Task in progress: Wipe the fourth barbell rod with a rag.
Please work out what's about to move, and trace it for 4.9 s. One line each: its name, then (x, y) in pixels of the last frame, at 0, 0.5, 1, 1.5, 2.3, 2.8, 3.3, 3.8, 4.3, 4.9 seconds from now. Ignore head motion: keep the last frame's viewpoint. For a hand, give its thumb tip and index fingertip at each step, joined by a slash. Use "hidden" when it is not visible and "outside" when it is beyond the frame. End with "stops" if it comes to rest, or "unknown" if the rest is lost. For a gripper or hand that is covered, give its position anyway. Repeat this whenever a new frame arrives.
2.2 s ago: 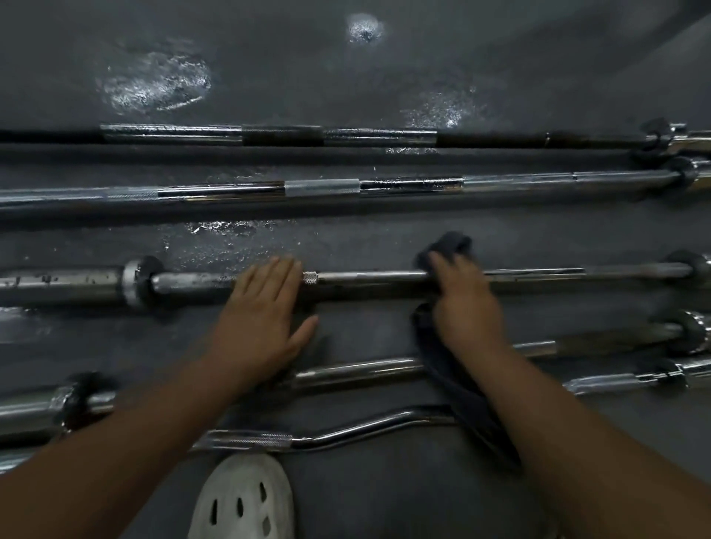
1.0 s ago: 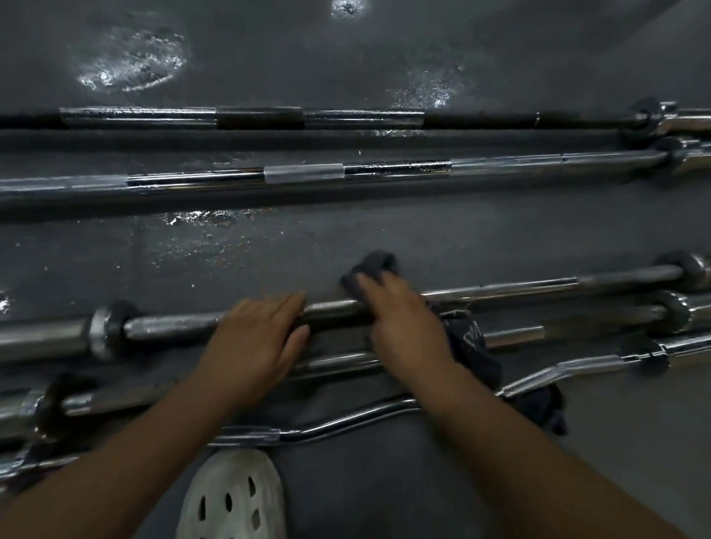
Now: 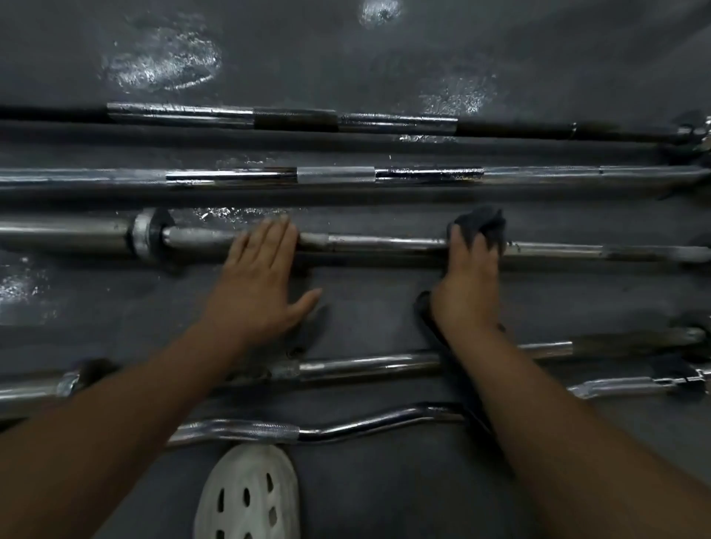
dark blue rag: (439, 328) (476, 347) (458, 355) (460, 326) (458, 343) (476, 364) (456, 325) (456, 357) (462, 350) (425, 314)
short worn straight barbell: (461, 247) (459, 279) (464, 289) (484, 249) (480, 282) (493, 304) (488, 245) (481, 289) (479, 289) (478, 265)
left hand: (315, 291)/(289, 230) (327, 291)/(309, 271) (330, 302)/(313, 257) (314, 275)/(301, 223) (328, 281)/(313, 269) (331, 358)/(314, 298) (317, 271)/(299, 214) (313, 299)/(302, 271) (304, 308)/(305, 260) (302, 302)/(291, 255)
right hand: (451, 279)/(460, 228) (392, 306)/(391, 255) (346, 330)/(325, 280) (366, 276)/(348, 228) (356, 311)/(344, 256) (391, 334)/(380, 285) (353, 274)/(345, 222) (339, 324)/(334, 263) (351, 320)/(338, 268) (426, 301)/(433, 244)

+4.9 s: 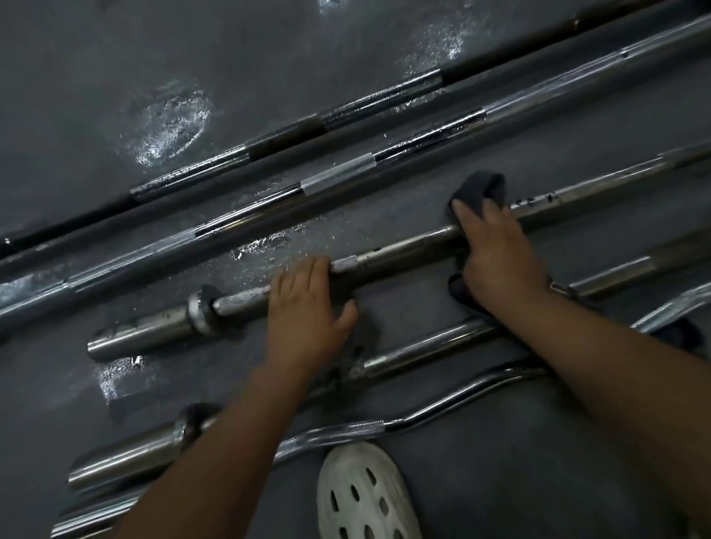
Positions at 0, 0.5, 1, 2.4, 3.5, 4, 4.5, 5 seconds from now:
dark blue rag: (472, 278) (552, 318) outside (386, 387) (392, 379) (362, 378) (353, 364) (361, 373)
short worn straight barbell: (511, 210) (525, 256) (647, 442) (454, 236) (446, 273) (454, 249) (418, 245) (423, 281)
left hand: (347, 305)/(323, 265) (352, 363)/(326, 304) (308, 496)/(265, 395) (268, 327)/(257, 279) (204, 357)/(209, 324) (207, 300)/(206, 285) (166, 270)/(194, 279) (178, 310)/(199, 321)
right hand: (469, 265)/(457, 206) (437, 310)/(398, 260) (455, 508)/(425, 411) (353, 300)/(328, 246) (306, 336)/(278, 288) (349, 312)/(343, 253) (253, 338)/(223, 285) (269, 338)/(250, 294)

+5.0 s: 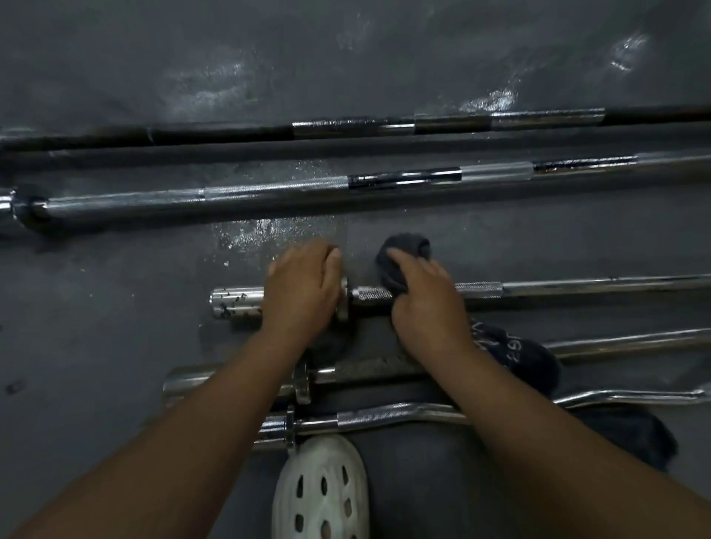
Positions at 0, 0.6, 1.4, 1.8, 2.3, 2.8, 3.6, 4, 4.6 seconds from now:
dark blue rag: (511, 356) (508, 370) (511, 339) (511, 364) (455, 361) (458, 364) (520, 373) (448, 365) (456, 351)
short worn straight barbell: (617, 284) (625, 292) (633, 251) (631, 293) (626, 280) (624, 260) (622, 301) (626, 287) (613, 264)
left hand: (330, 249)/(333, 266) (344, 269)/(340, 264) (364, 230)/(342, 215) (345, 262)/(339, 275) (342, 272)/(333, 277) (365, 283)/(337, 238) (349, 277)/(349, 281) (348, 232)/(340, 243) (324, 273)/(320, 239)
right hand: (411, 301)/(394, 255) (375, 333)/(361, 281) (409, 298)/(389, 241) (383, 331)/(358, 289) (460, 296)/(449, 244) (465, 291)/(471, 238) (411, 315)/(401, 298) (453, 299)/(442, 273) (454, 271)/(442, 234)

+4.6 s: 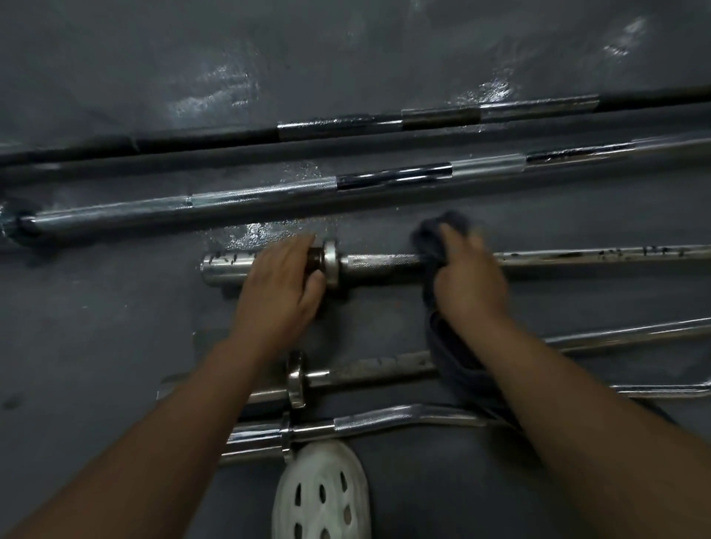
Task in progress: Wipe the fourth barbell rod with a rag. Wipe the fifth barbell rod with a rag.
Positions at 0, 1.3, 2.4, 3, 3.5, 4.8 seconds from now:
dark blue rag: (453, 350) (411, 350) (471, 337) (500, 344) (518, 362) outside
short worn straight barbell: (611, 256) (613, 254) (631, 250) (624, 249) (629, 284) (554, 237)
left hand: (315, 277)/(310, 242) (324, 242)/(324, 238) (364, 272)/(346, 253) (351, 232)/(338, 241) (355, 303)/(350, 299) unknown
right hand: (448, 269)/(435, 231) (382, 279)/(367, 222) (500, 283)/(490, 246) (385, 296)/(372, 247) (405, 327)/(377, 310) unknown

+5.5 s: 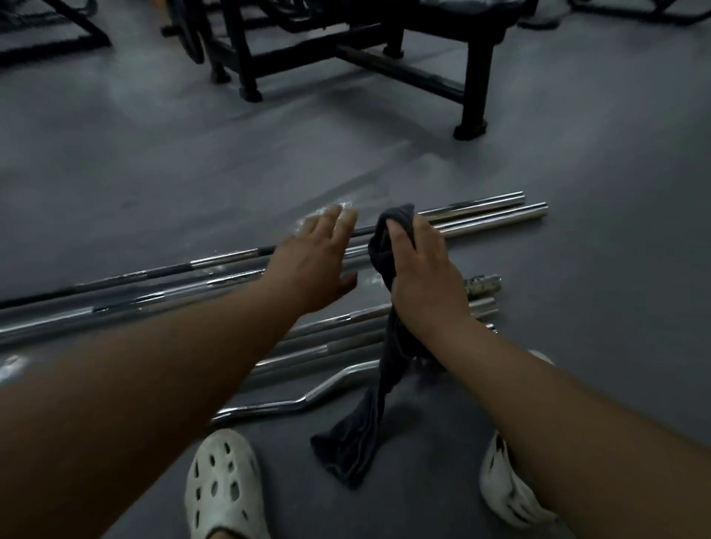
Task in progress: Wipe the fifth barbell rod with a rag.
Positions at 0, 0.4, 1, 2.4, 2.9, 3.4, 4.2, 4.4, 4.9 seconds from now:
dark blue rag: (389, 361) (409, 311) (401, 301) (407, 298) (399, 299) (402, 304) (400, 315) (389, 318) (402, 304)
long chrome barbell: (144, 300) (144, 300) (144, 300) (218, 272) (221, 285) (206, 274) (205, 297) (202, 308) (218, 275)
left hand: (358, 272)/(351, 202) (383, 248)/(356, 196) (351, 260)/(328, 229) (329, 270)/(320, 266) (326, 280)/(318, 275) (329, 272)/(318, 265) (339, 300)/(325, 285) (352, 294)/(329, 282) (339, 269)/(324, 262)
right hand: (401, 272)/(395, 217) (409, 239)/(403, 185) (400, 244)/(402, 209) (403, 252)/(399, 237) (392, 262)/(382, 240) (407, 261)/(401, 237) (413, 270)/(409, 255) (375, 283)/(364, 266) (397, 256)/(405, 238)

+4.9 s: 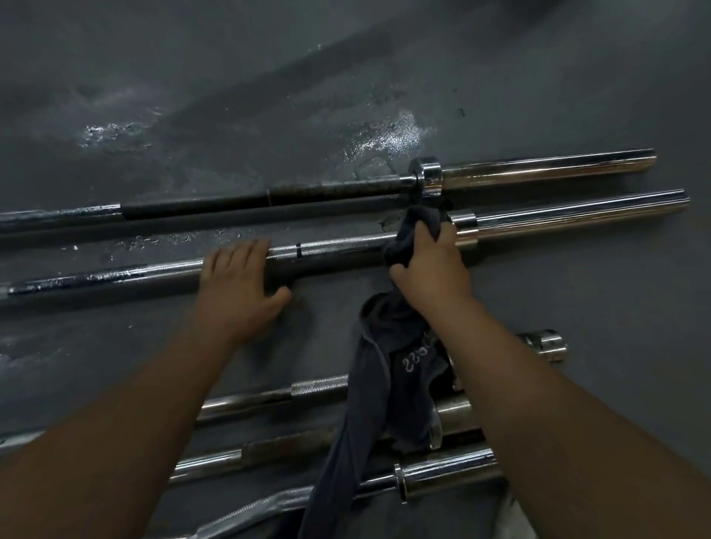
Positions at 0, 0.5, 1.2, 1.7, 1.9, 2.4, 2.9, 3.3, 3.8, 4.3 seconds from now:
dark blue rag: (389, 367) (385, 372) (386, 377) (390, 372) (371, 388) (367, 399) (372, 397) (367, 403) (370, 380) (364, 400)
long chrome barbell: (9, 291) outside outside outside outside outside outside outside outside outside
left hand: (283, 284)/(261, 247) (282, 291)/(264, 264) (307, 361)/(284, 301) (294, 286)/(283, 252) (296, 291)/(280, 266) (288, 329)/(282, 302) (315, 359)/(289, 322) (311, 321)/(288, 281) (299, 278)/(285, 236) (293, 286)/(288, 277)
right hand: (398, 266)/(419, 226) (415, 279)/(419, 238) (452, 284)/(452, 256) (403, 261)/(412, 227) (336, 292)/(314, 254) (383, 306)/(378, 281) (405, 311)/(409, 301) (364, 277)/(353, 256) (352, 279)/(336, 245) (358, 288)/(346, 268)

